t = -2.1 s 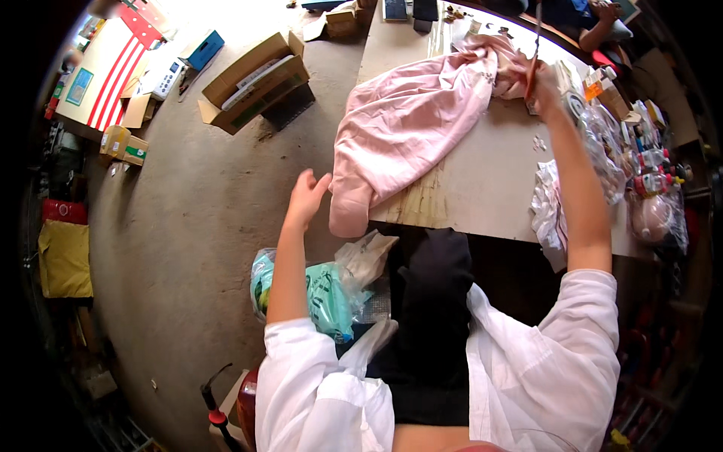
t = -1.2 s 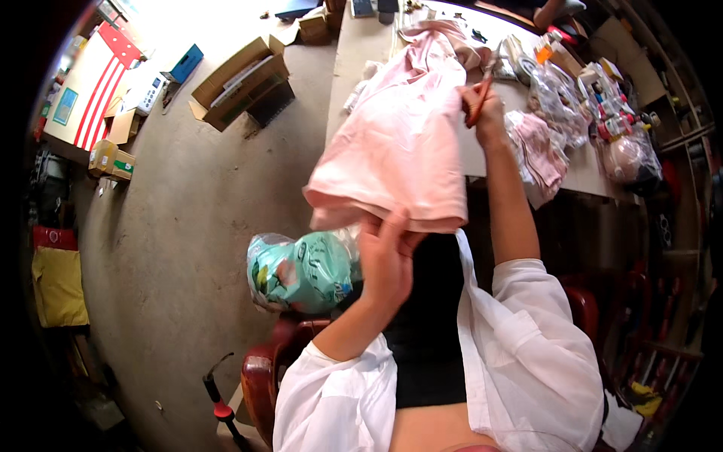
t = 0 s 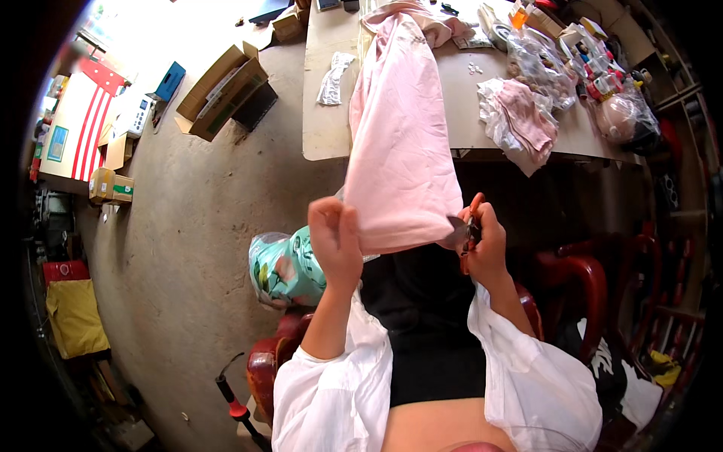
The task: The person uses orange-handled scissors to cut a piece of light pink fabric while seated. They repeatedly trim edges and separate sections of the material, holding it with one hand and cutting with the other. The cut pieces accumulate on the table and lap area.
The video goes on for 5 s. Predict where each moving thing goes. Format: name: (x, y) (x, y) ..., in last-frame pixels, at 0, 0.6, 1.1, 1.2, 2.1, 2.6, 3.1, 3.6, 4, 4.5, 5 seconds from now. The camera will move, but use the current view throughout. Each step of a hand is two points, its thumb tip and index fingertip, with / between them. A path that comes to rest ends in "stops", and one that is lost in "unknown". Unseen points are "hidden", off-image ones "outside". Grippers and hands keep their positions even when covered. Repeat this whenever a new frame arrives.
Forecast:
light pink garment: (400, 130) (405, 133) (415, 129) (412, 133) (416, 116) (402, 105) (395, 121) (396, 139) stops
orange-handled scissors: (469, 227) (463, 226) (517, 222) (504, 241) (510, 239) (502, 223) (457, 225) (461, 247) (465, 276) (461, 299) (458, 297)
left hand: (355, 207)/(352, 206) (360, 234)/(349, 224) (412, 228)/(407, 205) (411, 247)/(402, 223) (394, 77)/(393, 85) (330, 14)/(339, 11) (409, 53)/(400, 53) (442, 216)/(448, 207) (519, 416)/(555, 418) (435, 261)/(437, 242) (426, 250)/(430, 233)
right hand: (454, 229)/(465, 214) (459, 234)/(471, 224) (490, 232)/(506, 232) (478, 255)/(496, 250) (460, 252)/(482, 223) (454, 252)/(466, 213) (422, 254)/(418, 230) (434, 264)/(441, 262) (457, 301)/(454, 303) (459, 334)/(450, 327) (457, 336)/(449, 325)

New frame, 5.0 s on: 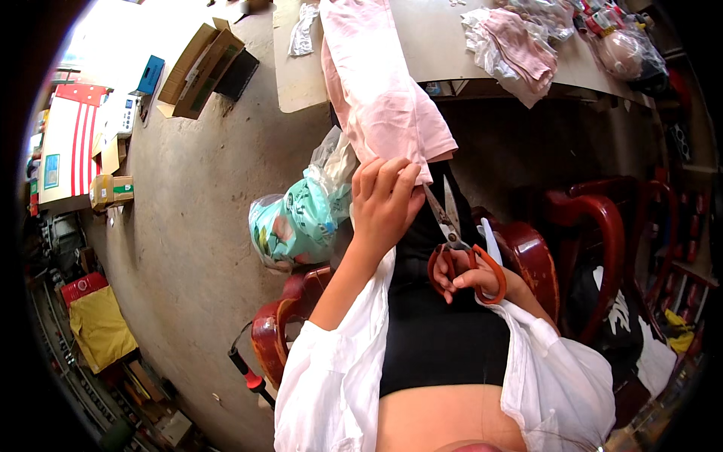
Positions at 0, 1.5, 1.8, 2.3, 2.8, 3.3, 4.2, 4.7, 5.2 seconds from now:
light pink garment: (373, 75) (372, 68) (372, 69) (368, 54) (367, 70) (371, 76) (365, 72) (371, 79) (363, 74)
orange-handled scissors: (456, 241) (455, 232) (453, 235) (454, 237) (451, 224) (449, 220) (445, 188) (453, 157) (447, 128)
left hand: (415, 190)/(415, 169) (413, 181)/(413, 174) (420, 204)/(421, 205) (427, 180)/(429, 178) (418, 178)/(416, 175) (425, 184)/(420, 169) (415, 193)/(428, 197) (417, 224)/(430, 209) (402, 226)/(411, 217)
right hand: (458, 285)/(449, 273) (452, 266)/(446, 267) (442, 252)/(444, 268) (441, 265)/(444, 271) (479, 254)/(428, 247) (471, 233)/(445, 253) (478, 180)/(444, 225) (481, 149)/(450, 189) (470, 119)/(447, 159)

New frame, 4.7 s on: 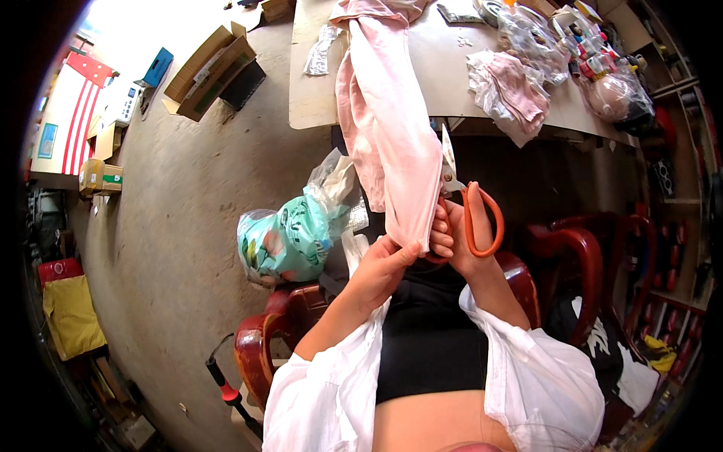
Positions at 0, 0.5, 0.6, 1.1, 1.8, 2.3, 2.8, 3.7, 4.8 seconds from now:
light pink garment: (390, 107) (382, 103) (380, 102) (378, 87) (380, 77) (385, 78) (380, 72) (382, 77) (379, 69)
orange-handled scissors: (453, 186) (450, 160) (442, 167) (433, 172) (438, 171) (445, 130) (431, 137) (430, 113) (432, 120)
left hand: (417, 245)/(429, 233) (401, 247)/(410, 240) (387, 240)/(394, 237) (411, 162)/(401, 146) (403, 149)/(404, 144) (411, 163)/(409, 159) (397, 125)/(390, 117) (397, 144)/(399, 140) (402, 104)/(400, 101)
right hand: (479, 181)/(448, 216) (471, 154)/(448, 188) (462, 159)/(439, 197) (452, 166)/(429, 204) (469, 161)/(424, 197) (462, 120)/(435, 155) (449, 126)/(427, 163) (454, 97)/(409, 125) (454, 114)/(417, 144)

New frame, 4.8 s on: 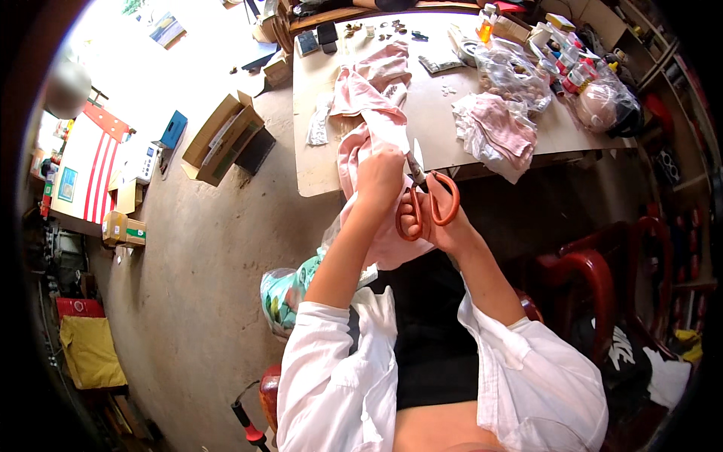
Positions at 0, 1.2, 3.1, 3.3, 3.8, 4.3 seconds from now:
light pink garment: (373, 133) (380, 156) (385, 157) (386, 161) (384, 154) (389, 155)
orange-handled scissors: (420, 179) (432, 182) (427, 186) (423, 181) (435, 182) (447, 178)
left hand: (395, 165)/(394, 162) (375, 213)/(377, 204) (376, 143)/(375, 134) (368, 105)/(372, 99) (429, 171)/(407, 150) (429, 174)/(427, 166)
right hand: (439, 169)/(409, 202) (456, 169)/(427, 204) (432, 175)/(423, 208) (429, 179)/(422, 213) (443, 173)/(426, 206) (460, 167)/(440, 202)

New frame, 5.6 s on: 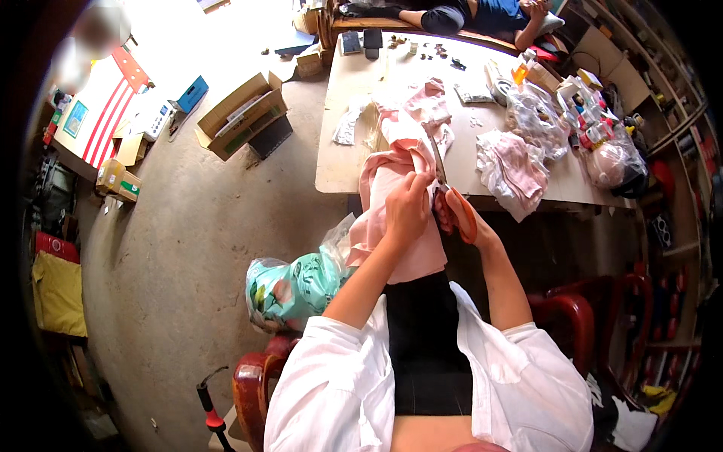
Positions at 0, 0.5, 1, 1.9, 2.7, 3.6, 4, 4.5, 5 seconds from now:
light pink garment: (400, 169) (392, 172) (388, 179) (388, 185) (377, 184) (375, 128) (368, 137) (367, 134) (398, 145)
orange-handled scissors: (446, 188) (435, 185) (438, 179) (413, 106) (454, 205) (449, 36) (440, 100) (412, 151) (502, 132)
left hand: (424, 189)/(428, 181) (422, 185)/(418, 171) (419, 188)/(414, 170) (433, 187)/(437, 181) (311, 152)/(317, 154) (295, 73)/(302, 68) (345, 148)/(335, 134) (356, 187)/(350, 172) (353, 189)/(349, 172)
right hand: (446, 190)/(442, 209) (426, 197)/(437, 203) (423, 197)/(452, 191) (405, 114)/(425, 135) (438, 217)/(446, 214) (443, 36)/(458, 36) (430, 109)/(439, 109) (406, 155)/(408, 151) (494, 134)/(495, 135)

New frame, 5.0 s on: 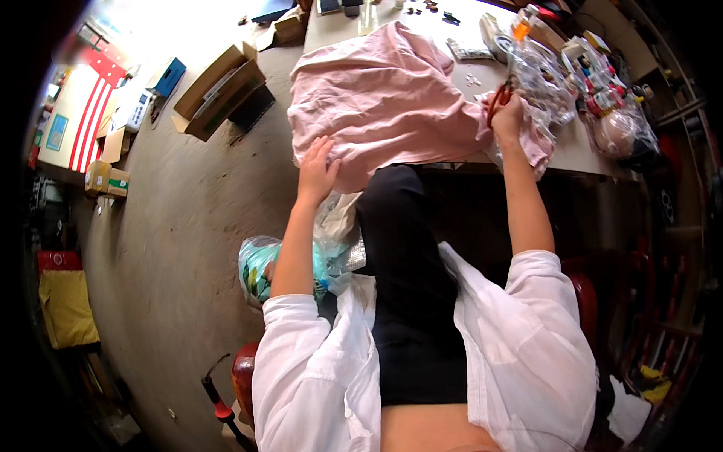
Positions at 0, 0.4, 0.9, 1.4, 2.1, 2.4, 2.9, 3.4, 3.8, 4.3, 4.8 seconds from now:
light pink garment: (382, 111) (393, 107) (386, 101) (398, 99) (398, 99) (398, 99) (372, 99) (375, 115) (378, 100) (371, 100) (365, 97)
orange-handled scissors: (503, 93) (501, 118) (489, 117) (495, 137) (459, 133) (458, 135) (449, 140) (453, 149) (451, 149) (474, 151) (443, 140)
left hand: (337, 161)/(331, 142) (329, 161)/(326, 144) (329, 158)/(324, 144) (472, 154)/(445, 166) outside/(466, 433) outside/(486, 406) (459, 77)/(468, 63) (402, 21)/(392, 13) outside (409, 164)/(409, 148) (433, 168)/(429, 148)
right hand: (493, 95)/(494, 95) (489, 122)/(502, 128) (478, 126)/(487, 125) (479, 140)/(485, 142) (449, 143)/(465, 144) (447, 143)/(462, 142) (444, 153)/(458, 145) (450, 160)/(461, 151) (452, 157)/(460, 150) (453, 149)/(461, 155) (425, 153)/(435, 151)

